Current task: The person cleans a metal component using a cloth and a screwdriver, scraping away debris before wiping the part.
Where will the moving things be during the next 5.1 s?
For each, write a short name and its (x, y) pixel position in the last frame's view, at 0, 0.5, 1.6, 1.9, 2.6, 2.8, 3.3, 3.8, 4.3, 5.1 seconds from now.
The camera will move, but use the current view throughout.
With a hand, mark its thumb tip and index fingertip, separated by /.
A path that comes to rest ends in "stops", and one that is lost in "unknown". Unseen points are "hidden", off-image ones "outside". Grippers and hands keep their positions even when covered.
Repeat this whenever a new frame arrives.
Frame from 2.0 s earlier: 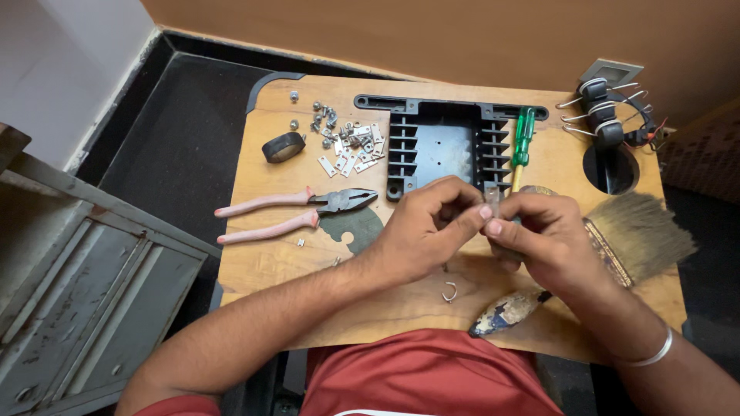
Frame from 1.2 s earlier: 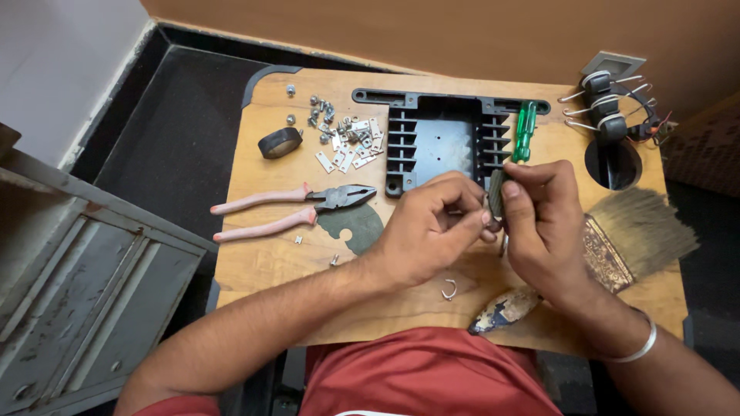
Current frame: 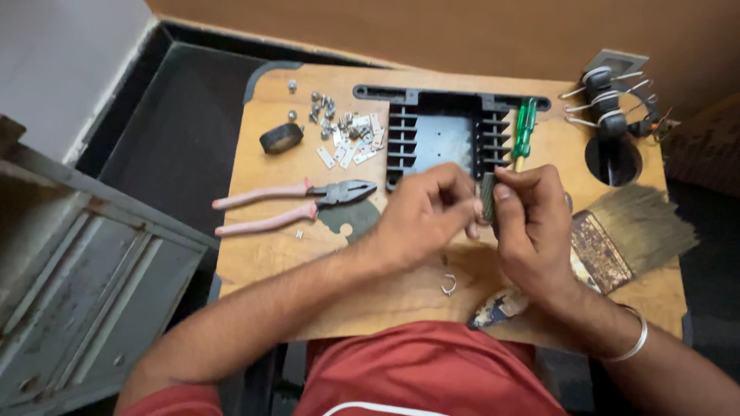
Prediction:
small flat metal plate: (478, 196) (479, 199) (497, 223) (482, 210) (479, 203) (477, 201) (484, 207) (486, 211) (478, 203) hidden
dark green abrasive disc fragment: (488, 198) (488, 202) (502, 171) (520, 191) (489, 205) (487, 197) (493, 195) (493, 192) (488, 206) (478, 203)
left hand: (479, 208)/(473, 210) (482, 210)/(478, 212) (492, 229)/(483, 230) (480, 214)/(475, 222) (479, 218)/(467, 221) (479, 210)/(469, 216) (483, 215)/(471, 220) (485, 218)/(475, 221) (477, 214)/(465, 219) (471, 204)/(466, 206)
right hand: (501, 192)/(503, 184) (502, 189)/(505, 183) (515, 159)/(515, 152) (528, 178)/(522, 170) (504, 196)/(504, 189) (506, 193)/(507, 187) (509, 191)/(513, 184) (508, 185)/(509, 178) (503, 194)/(501, 186) (491, 195)/(493, 188)

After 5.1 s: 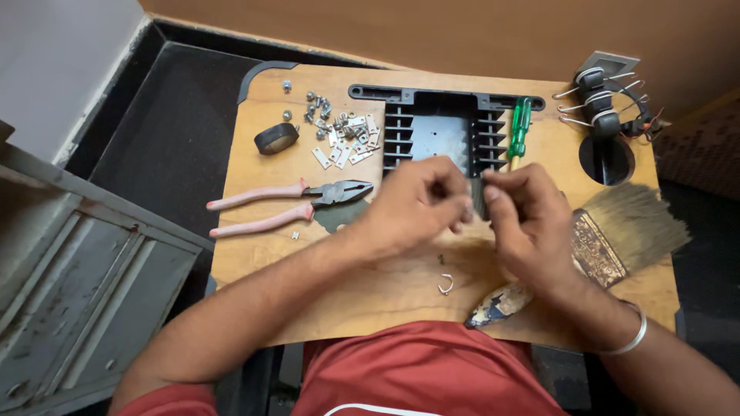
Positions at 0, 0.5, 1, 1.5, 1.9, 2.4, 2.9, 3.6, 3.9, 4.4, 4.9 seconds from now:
small flat metal plate: hidden hidden (489, 209) (471, 186) (476, 191) (478, 192) (490, 214) (492, 199) (487, 197) (487, 202) (496, 203)
dark green abrasive disc fragment: (479, 198) (484, 185) (494, 181) (503, 192) (489, 186) (487, 193) (506, 157) (519, 200) (514, 201) (516, 202) (535, 200)
left hand: (471, 199)/(466, 201) (483, 213)/(476, 214) (485, 219)/(475, 221) (467, 188)/(461, 195) (475, 202)/(461, 205) (478, 204)/(467, 210) (486, 215)/(479, 222) (483, 206)/(484, 210) (487, 214)/(473, 200) (489, 227)/(476, 203) (483, 209)/(510, 213)
right hand: (492, 190)/(493, 183) (498, 176)/(498, 170) (508, 171)/(510, 164) (516, 180)/(519, 169) (505, 179)/(508, 170) (503, 185)/(507, 179) (519, 149)/(522, 140) (486, 224)/(493, 172) (489, 214)/(495, 177) (490, 214)/(496, 182) (499, 217)/(512, 177)

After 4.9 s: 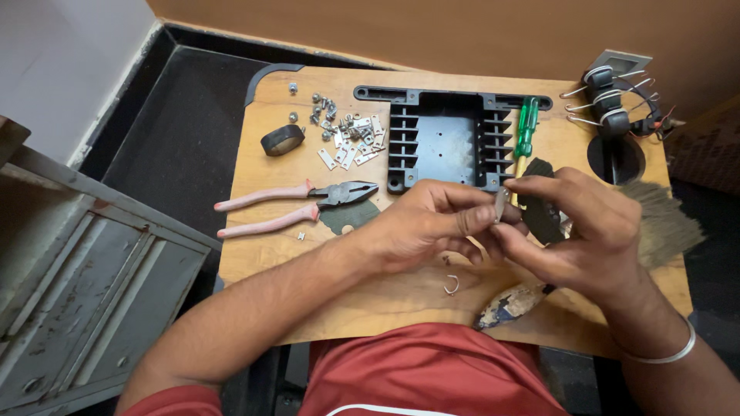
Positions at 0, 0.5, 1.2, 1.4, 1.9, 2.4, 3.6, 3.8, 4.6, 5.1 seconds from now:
small flat metal plate: (499, 206) (490, 193) (496, 201) (496, 200) (491, 191) (481, 188) (489, 194) (491, 192) hidden hidden
dark green abrasive disc fragment: (539, 203) (552, 188) hidden hidden hidden (500, 200) (498, 208) (505, 200) hidden hidden
left hand: (486, 213)/(514, 216) (479, 199)/(505, 196) (495, 215)/(503, 175) (494, 221)/(502, 176) (492, 217)/(494, 164) (482, 211)/(477, 163) (492, 220)/(485, 170) (491, 216)/(490, 169) (682, 286)/(676, 265) outside
right hand: (502, 220)/(516, 180) (558, 168)/(555, 150) (533, 184)/(512, 196) (509, 198)/(502, 201) (517, 172)/(503, 184) (506, 185)/(511, 173) (511, 184)/(511, 181) (514, 184)/(515, 178) (593, 177)/(597, 172) (709, 203)/(714, 202)

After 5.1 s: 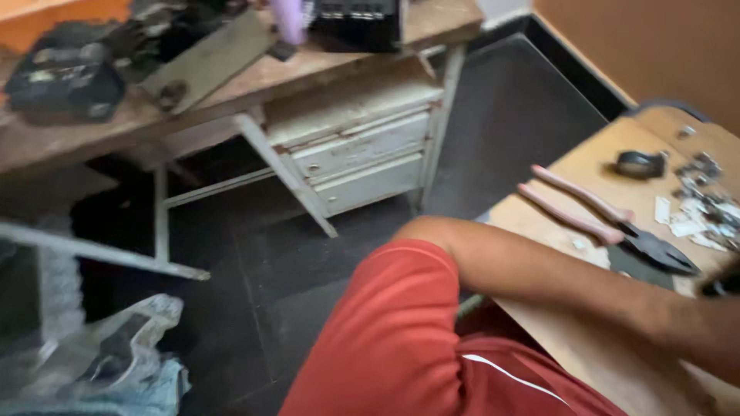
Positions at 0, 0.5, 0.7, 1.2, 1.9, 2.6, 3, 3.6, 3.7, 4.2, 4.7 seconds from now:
dark green abrasive disc fragment: hidden hidden outside (697, 235) (729, 237) outside outside (640, 209) (571, 202) (514, 184) (453, 166)
gray and white patterned cloth: hidden hidden hidden hidden hidden hidden hidden (504, 235) (426, 223) (406, 201) (400, 190)
left hand: outside (373, 128)/(358, 74) (318, 146)/(260, 94) (310, 193)/(265, 157) (278, 215)/(242, 192) outside outside (443, 245)/(458, 229) (396, 243)/(411, 219) (384, 192)/(416, 186) (379, 164)/(400, 166)
right hand: (690, 196)/(696, 195) (726, 230)/(733, 232) (709, 226)/(716, 228) (676, 239)/(696, 242) (720, 246)/(735, 250) (726, 243)/(738, 251) (732, 248)/(734, 260) (685, 214)/(651, 223) (613, 196)/(579, 209) (438, 206)/(446, 208) (423, 207)/(445, 191)

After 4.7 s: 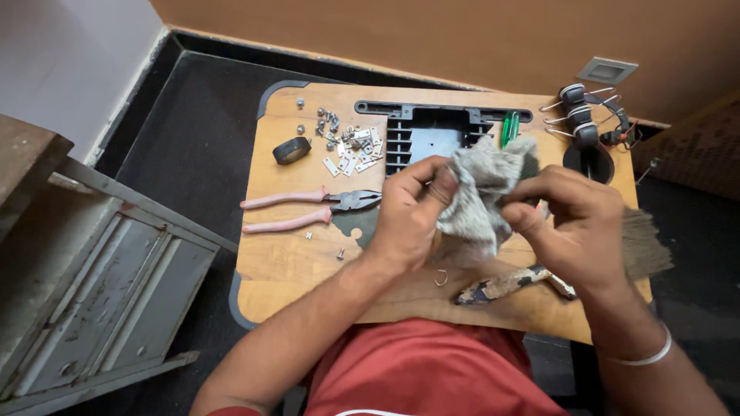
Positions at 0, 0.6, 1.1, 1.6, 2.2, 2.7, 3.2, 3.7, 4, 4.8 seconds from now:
small flat metal plate: hidden (472, 191) (482, 197) (492, 202) (538, 179) (546, 185) (535, 210) (521, 240) (525, 234) (508, 211)
dark green abrasive disc fragment: (526, 177) (529, 153) (551, 176) (519, 176) (570, 155) (533, 176) (586, 225) (558, 266) (573, 215) (483, 225)
gray and white patterned cloth: (482, 199) (489, 226) (494, 218) (483, 214) (505, 230) (491, 213) (343, 274) (408, 282) stops
left hand: (456, 174)/(470, 176) (482, 194)/(485, 185) (473, 205)/(474, 183) (475, 213)/(472, 187) (498, 227)/(496, 202) (462, 218)/(463, 192) (349, 263)/(348, 236) (497, 251)/(507, 225) (509, 243)/(515, 221) (503, 228)/(502, 197)
right hand: (496, 215)/(515, 200) (476, 216)/(513, 176) (510, 202)/(544, 205) (502, 210)/(507, 194) (549, 188)/(553, 187) (572, 190)/(555, 193) (550, 219)/(563, 216) (525, 245)/(537, 252) (533, 236)/(547, 231) (520, 216)/(508, 232)

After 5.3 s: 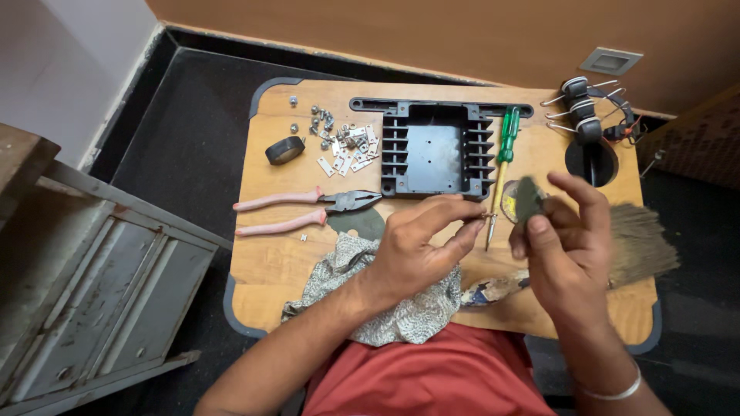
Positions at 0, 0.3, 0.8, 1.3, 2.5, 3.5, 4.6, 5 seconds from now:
small flat metal plate: (489, 215) (481, 215) (479, 204) (480, 199) (476, 179) stops
dark green abrasive disc fragment: (528, 205) (490, 220) (485, 196) (484, 197) (485, 182) (483, 178) (478, 196) (479, 184)
left hand: (480, 229)/(480, 209) (478, 224)/(475, 210) (465, 205)/(472, 198) (464, 201)/(472, 190) (464, 178)/(467, 173) (458, 181)/(466, 171) (467, 183)/(469, 178) (472, 181)/(470, 180)
right hand: (538, 219)/(543, 191) (503, 212)/(494, 210) (503, 181)/(486, 202) (501, 182)/(477, 202) (503, 175)/(488, 185) (497, 168)/(479, 190) (494, 171)/(481, 179) (493, 167)/(486, 182)

